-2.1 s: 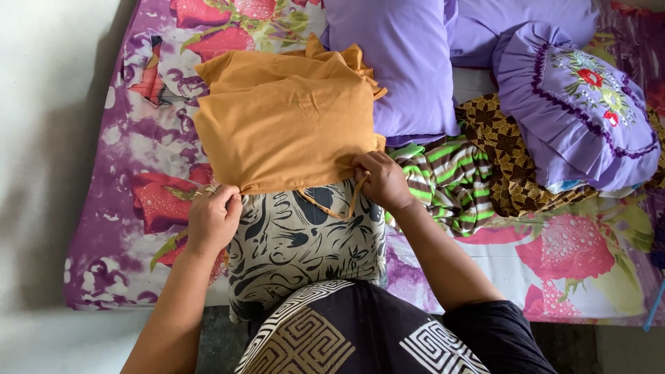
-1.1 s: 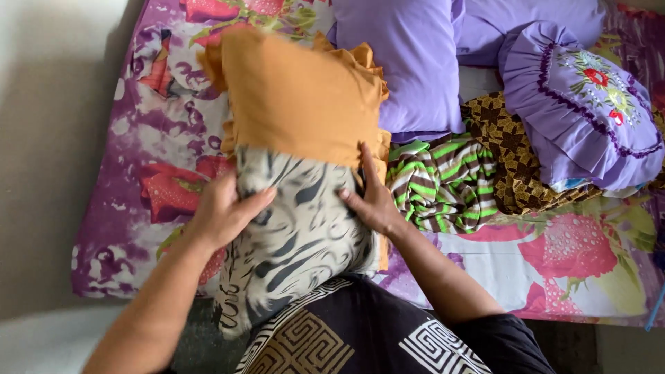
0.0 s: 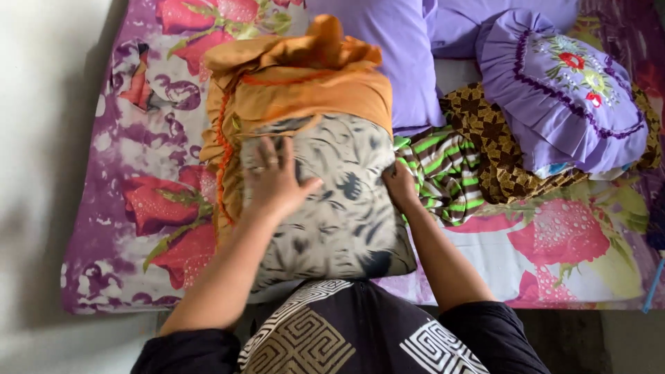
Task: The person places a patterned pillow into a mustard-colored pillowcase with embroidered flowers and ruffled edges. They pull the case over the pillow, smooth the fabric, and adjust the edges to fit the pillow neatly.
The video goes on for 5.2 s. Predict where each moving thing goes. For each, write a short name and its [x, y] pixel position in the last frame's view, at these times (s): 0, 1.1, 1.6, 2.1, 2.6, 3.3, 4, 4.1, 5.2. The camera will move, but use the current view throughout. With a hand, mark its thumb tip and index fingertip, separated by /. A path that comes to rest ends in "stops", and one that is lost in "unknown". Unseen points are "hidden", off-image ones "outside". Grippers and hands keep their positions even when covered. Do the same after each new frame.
black and cream patterned pillow: [327, 192] [328, 195] [330, 200] [330, 202] [328, 206] [332, 206] [330, 213] [329, 212] [339, 215]
mustard embroidered ruffled pillowcase: [310, 81] [314, 81] [315, 82] [319, 92] [322, 96] [327, 95] [328, 96] [328, 94] [344, 101]
left hand: [319, 181]/[284, 138] [299, 135]/[297, 136] [314, 149]/[305, 129] [258, 147]/[255, 133] [245, 177]/[248, 160] [293, 157]/[292, 155] [307, 165]/[295, 146] [304, 161]/[293, 147] [305, 172]/[300, 177]
right hand: [379, 171]/[387, 166] [347, 131]/[348, 127] [341, 136]/[342, 135] [394, 134]/[390, 127] [397, 165]/[402, 161] [368, 158]/[369, 151] [341, 157]/[339, 148] [339, 155]/[338, 149] [394, 171]/[394, 165]

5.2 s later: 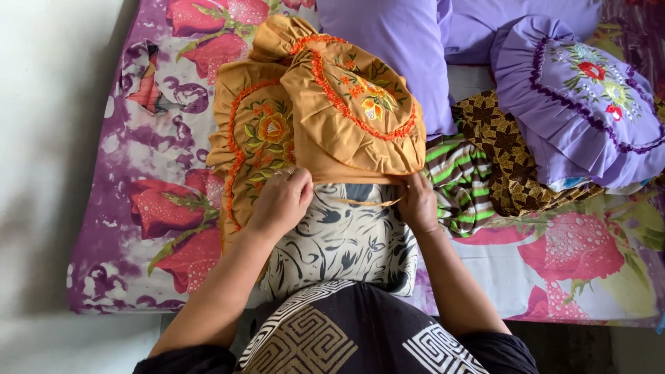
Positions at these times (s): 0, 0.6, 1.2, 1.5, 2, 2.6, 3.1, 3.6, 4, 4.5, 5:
black and cream patterned pillow: [345, 229] [345, 230] [345, 228] [347, 234] [304, 228] [301, 230] [302, 217] [302, 229] [303, 217] [299, 223] [302, 242]
mustard embroidered ruffled pillowcase: [353, 112] [355, 117] [353, 117] [356, 120] [289, 118] [295, 117] [294, 107] [300, 117] [294, 107] [286, 112] [281, 129]
left hand: [311, 185]/[306, 190] [289, 188]/[297, 179] [293, 170]/[297, 168] [296, 177]/[294, 189] [211, 195]/[218, 189] [244, 101]/[241, 113] [205, 90]/[208, 78] [247, 59]/[227, 49] [222, 139]/[215, 144] [256, 178]/[254, 176] [262, 203]/[255, 193]
right hand: [403, 183]/[403, 177] [419, 186]/[420, 183] [410, 189]/[407, 187] [422, 177]/[399, 185] [370, 175]/[368, 164] [370, 109]/[375, 113] [382, 76]/[380, 89] [384, 94]/[380, 104] [376, 155]/[379, 145] [343, 171]/[340, 164] [337, 202]/[338, 195]

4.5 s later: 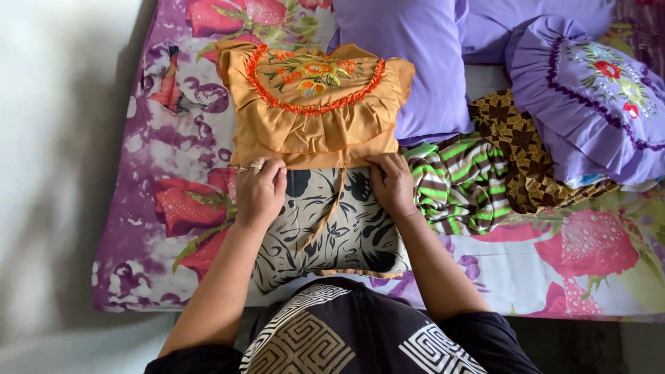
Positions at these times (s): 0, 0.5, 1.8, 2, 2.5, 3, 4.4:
black and cream patterned pillow: [327, 216] [331, 235] [331, 234] [332, 230] [335, 242] [328, 237] [335, 254]
mustard embroidered ruffled pillowcase: [315, 106] [311, 123] [315, 121] [314, 122] [315, 133] [312, 126] [314, 141]
left hand: [285, 171]/[283, 169] [289, 196]/[283, 187] [267, 185]/[273, 182] [267, 185]/[267, 181] [261, 213]/[261, 215] [234, 189]/[228, 189] [290, 228]/[296, 226]
right hand: [370, 165]/[367, 158] [365, 195]/[367, 188] [346, 173]/[340, 165] [387, 159]/[378, 145] [400, 195]/[398, 174] [395, 181]/[395, 179] [356, 216]/[352, 214]

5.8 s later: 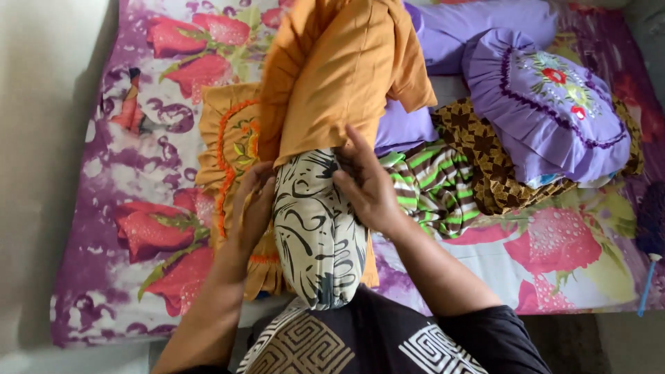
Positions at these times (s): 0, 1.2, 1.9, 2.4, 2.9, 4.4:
black and cream patterned pillow: [317, 218] [335, 246] [345, 264] [296, 244] [254, 225] [298, 231]
mustard embroidered ruffled pillowcase: [335, 78] [335, 105] [339, 117] [301, 102] [245, 106] [283, 119]
left hand: [272, 179]/[271, 163] [274, 188]/[281, 166] [315, 225]/[314, 226] [252, 196]/[251, 191] [212, 219]/[177, 191] [298, 200]/[260, 167]
right hand: [339, 176]/[352, 129] [359, 203]/[363, 201] [361, 216]/[360, 216] [316, 193]/[310, 180] [318, 182]/[321, 184] [352, 189]/[349, 185]

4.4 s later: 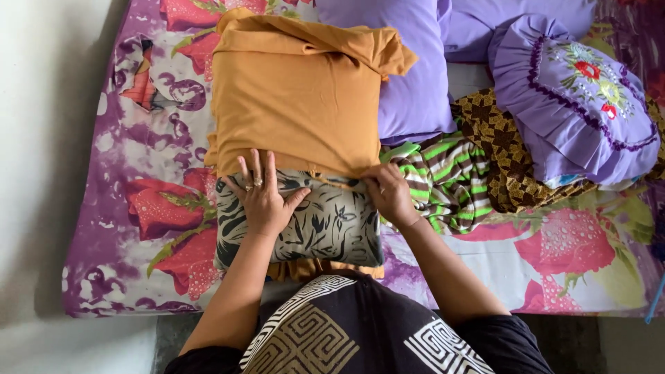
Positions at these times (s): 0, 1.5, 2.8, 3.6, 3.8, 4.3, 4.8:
black and cream patterned pillow: [306, 218] [304, 216] [310, 252] [317, 255] [317, 247] [322, 250] [316, 238]
mustard embroidered ruffled pillowcase: [296, 102] [299, 98] [304, 135] [307, 138] [314, 134] [322, 144] [311, 137]
left hand: [308, 187]/[271, 152] [297, 184]/[259, 147] [285, 235]/[285, 232] [277, 168]/[221, 159] [268, 82]/[215, 50] [278, 30]/[271, 48] [226, 47]/[208, 49]
right hand: [364, 179]/[361, 175] [372, 187]/[371, 183] [363, 224]/[365, 221] [370, 165]/[378, 155] [387, 127]/[395, 123] [382, 72]/[377, 85] [389, 70]/[387, 72]

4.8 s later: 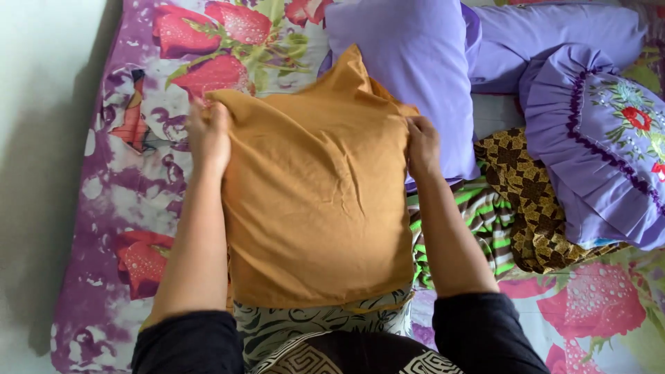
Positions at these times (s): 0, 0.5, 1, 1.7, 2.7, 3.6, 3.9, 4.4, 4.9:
black and cream patterned pillow: [320, 318] [323, 312] [325, 320] [324, 325] [328, 339] [328, 349] [328, 357] [329, 346] [328, 359]
mustard embroidered ruffled pillowcase: [317, 195] [325, 187] [317, 193] [320, 203] [317, 216] [318, 222] [317, 229] [317, 223] [328, 236]
left hand: [221, 102]/[201, 99] [243, 176]/[240, 184] [229, 221]/[234, 226] [266, 223]/[266, 221] [265, 245]/[264, 244] [298, 264]/[298, 266] [294, 270]/[293, 269] [296, 269]/[292, 272] [281, 298]/[280, 300]
right hand: [408, 117]/[405, 117] [413, 173]/[406, 175] [411, 193]/[407, 195] [394, 205]/[392, 198] [364, 245]/[365, 240] [349, 266]/[358, 263] [382, 284]/[377, 274] [402, 250]/[403, 249] [405, 304]/[409, 306]

